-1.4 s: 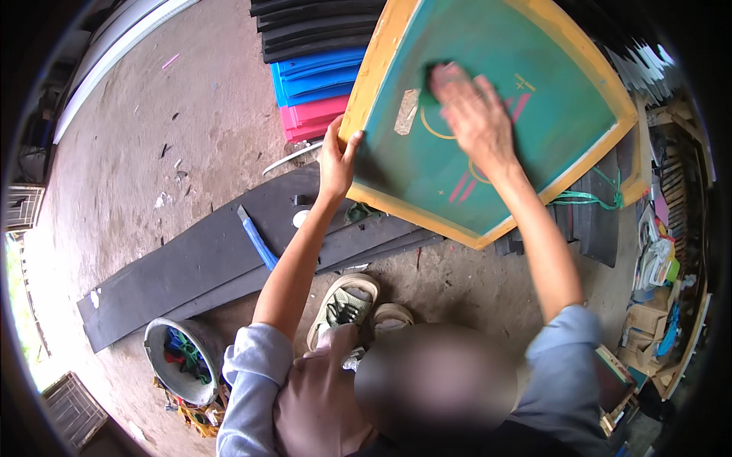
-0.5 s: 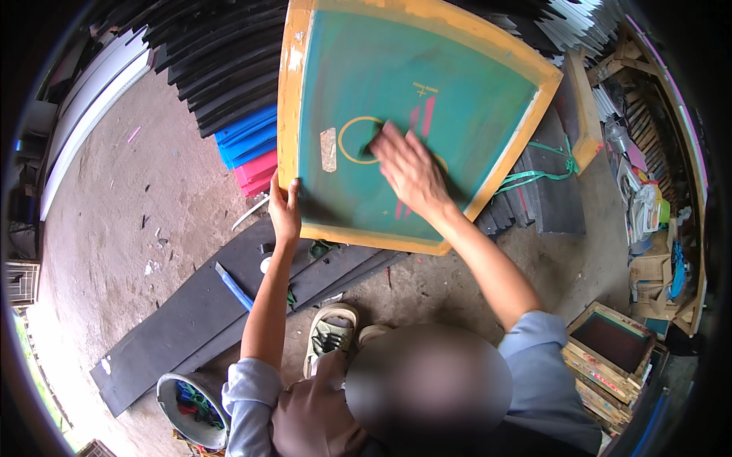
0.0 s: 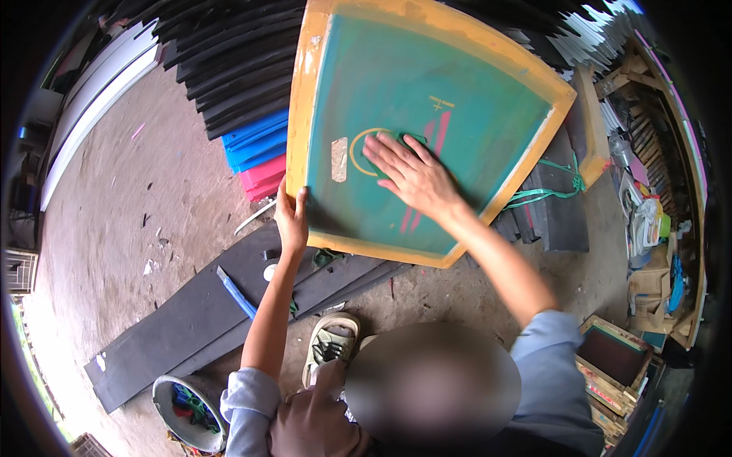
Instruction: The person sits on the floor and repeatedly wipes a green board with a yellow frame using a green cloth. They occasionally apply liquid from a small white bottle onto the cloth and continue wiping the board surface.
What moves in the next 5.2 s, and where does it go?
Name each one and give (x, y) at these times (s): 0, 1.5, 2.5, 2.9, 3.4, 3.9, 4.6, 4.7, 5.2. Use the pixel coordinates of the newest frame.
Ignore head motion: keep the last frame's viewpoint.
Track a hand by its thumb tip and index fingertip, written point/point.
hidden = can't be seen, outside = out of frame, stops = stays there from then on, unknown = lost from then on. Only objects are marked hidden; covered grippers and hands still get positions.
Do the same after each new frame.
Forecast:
larger green cloth: (395, 143) (303, 233) (272, 246) stops
small dark green cloth: (326, 257) (326, 257) (392, 155) (359, 161) (364, 141) (387, 132) (401, 147) (401, 147) hidden
left hand: (303, 189)/(290, 175) (270, 282)/(248, 255) (290, 216)/(275, 197) (332, 199)/(286, 172) (325, 197)/(281, 171) (335, 184)/(283, 155) (352, 153)/(285, 120) (353, 153)/(288, 119) (346, 175)/(291, 144)
right hand: (396, 162)/(390, 123) (310, 239)/(294, 227) (387, 155)/(384, 146) (373, 160)/(362, 151) (373, 153)/(360, 149) (392, 139)/(385, 131) (393, 146)/(393, 141) (395, 146)/(394, 140) (379, 171)/(358, 147)

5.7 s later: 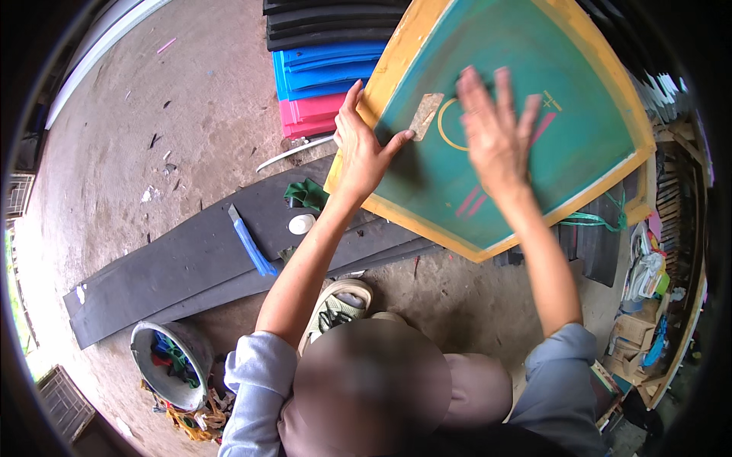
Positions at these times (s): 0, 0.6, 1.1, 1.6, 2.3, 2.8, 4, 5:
small dark green cloth: hidden (479, 107) (462, 109) (447, 183) (485, 148) (468, 146) (443, 123) (424, 147)
left hand: (414, 135)/(357, 82) (415, 132)/(354, 83) (418, 132)/(352, 81) (423, 136)/(357, 84) (431, 116)/(374, 52) (432, 114)/(379, 51) (411, 142)/(363, 96) (413, 139)/(362, 94)
right hand: (457, 137)/(443, 105) (464, 119)/(481, 95) (455, 124)/(453, 118) (453, 192)/(445, 179) (483, 149)/(485, 138) (453, 152)/(469, 133) (450, 121)/(447, 105) (442, 120)/(442, 121)

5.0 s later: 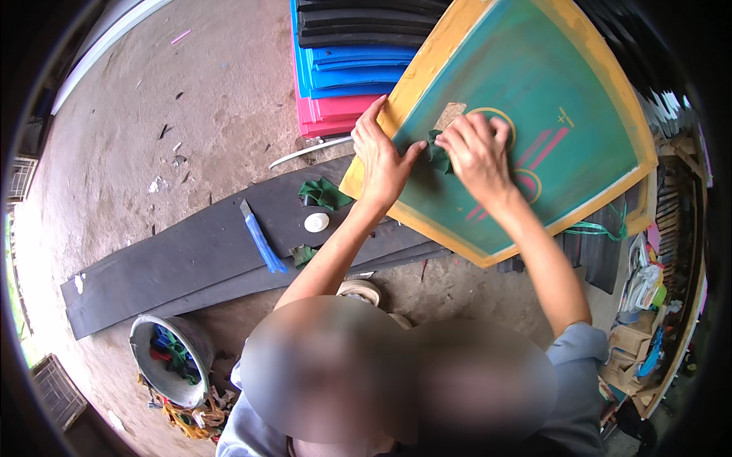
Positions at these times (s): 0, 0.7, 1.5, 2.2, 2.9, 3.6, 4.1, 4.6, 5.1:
small dark green cloth: (439, 152) (472, 108) (474, 176) (465, 155) hidden hidden (558, 112) (541, 137) (521, 163)
left hand: (427, 144)/(380, 98) (435, 140)/(380, 95) (445, 134)/(386, 81) (436, 128)/(385, 75) (414, 143)/(370, 97) (406, 141)/(368, 93) (395, 138)/(364, 94) stops
right hand: (457, 127)/(457, 128) (470, 119)/(470, 118) (473, 178)/(478, 176) (473, 145)/(475, 134) (446, 180)/(447, 139) (476, 163)/(478, 129) (505, 156)/(532, 127) (489, 188)/(501, 161) (522, 178)/(524, 163)

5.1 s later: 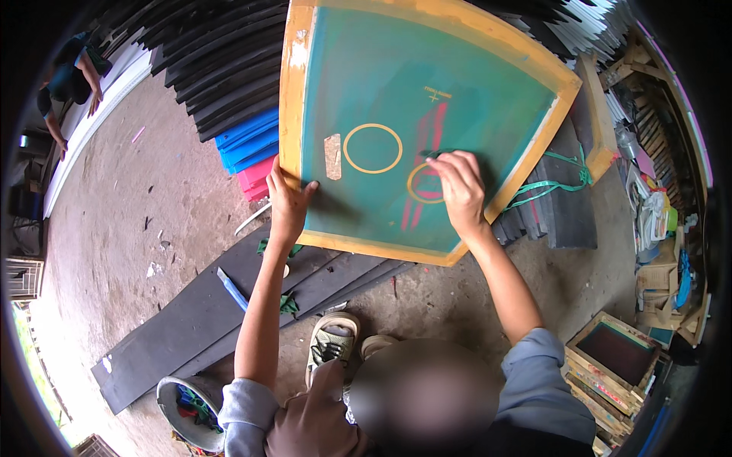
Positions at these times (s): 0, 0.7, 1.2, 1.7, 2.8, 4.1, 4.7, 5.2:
small dark green cloth: (431, 157) (420, 127) hidden hidden (432, 90) (396, 159) (314, 236) (313, 245)
left hand: (314, 184)/(279, 155) (311, 183)/(275, 155) (315, 182)/(280, 155) (345, 202)/(276, 164) (339, 204)/(273, 166) (331, 218)/(271, 179) (260, 285)/(232, 268) (291, 276)/(275, 261)
right hand: (440, 170)/(430, 156) (427, 150)/(422, 144) (420, 179)/(413, 176) (416, 197)/(408, 193) (438, 114)/(430, 109) (404, 168)/(403, 165) (307, 208)/(303, 212) (304, 241)/(304, 243)

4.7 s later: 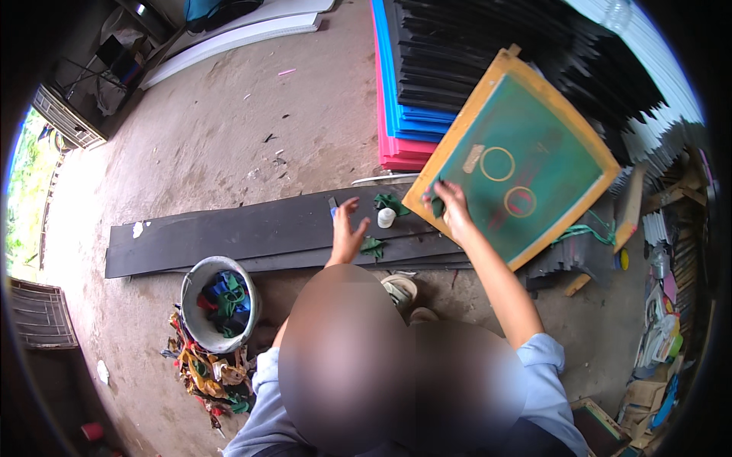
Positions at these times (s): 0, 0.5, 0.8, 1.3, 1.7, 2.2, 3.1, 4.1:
small dark green cloth: (436, 202) (419, 216) (445, 188) (495, 202) (473, 207) (458, 211) (422, 227) hidden
small white bottle: (385, 217) (386, 218) (407, 198) (476, 186) (458, 194) (449, 198) (401, 222) (397, 218)
left hand: (372, 220)/(359, 196) (394, 228)/(388, 212) (414, 212)/(404, 194) (479, 202)/(467, 169) (456, 210)/(454, 186) (439, 210)/(444, 183) (410, 230)/(407, 207) (449, 204)/(421, 169)
right hand: (442, 181)/(436, 184) (415, 209)/(412, 211) (439, 183)/(440, 183) (492, 185)/(487, 182) (473, 195)/(467, 189) (460, 197)/(453, 191) (425, 220)/(422, 219) (532, 180)/(538, 158)

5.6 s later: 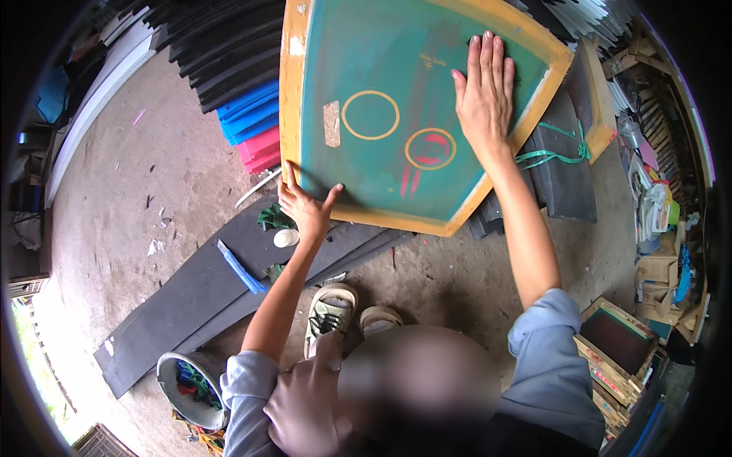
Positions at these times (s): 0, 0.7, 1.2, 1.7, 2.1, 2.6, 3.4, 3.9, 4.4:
left hand: (342, 189)/(284, 167) (346, 192)/(288, 165) (343, 194)/(288, 164) (354, 203)/(292, 166) (352, 204)/(293, 163) (352, 212)/(296, 171) (349, 216)/(307, 171) (264, 232)/(256, 219) (273, 216)/(265, 211)
right hand: (450, 85)/(470, 50) (426, 144)/(413, 115) (437, 93)/(440, 54) (419, 154)/(426, 111) (405, 204)/(396, 173) (399, 202)/(387, 176) (396, 195)/(378, 178) (329, 226)/(314, 226) (315, 215)/(308, 192)

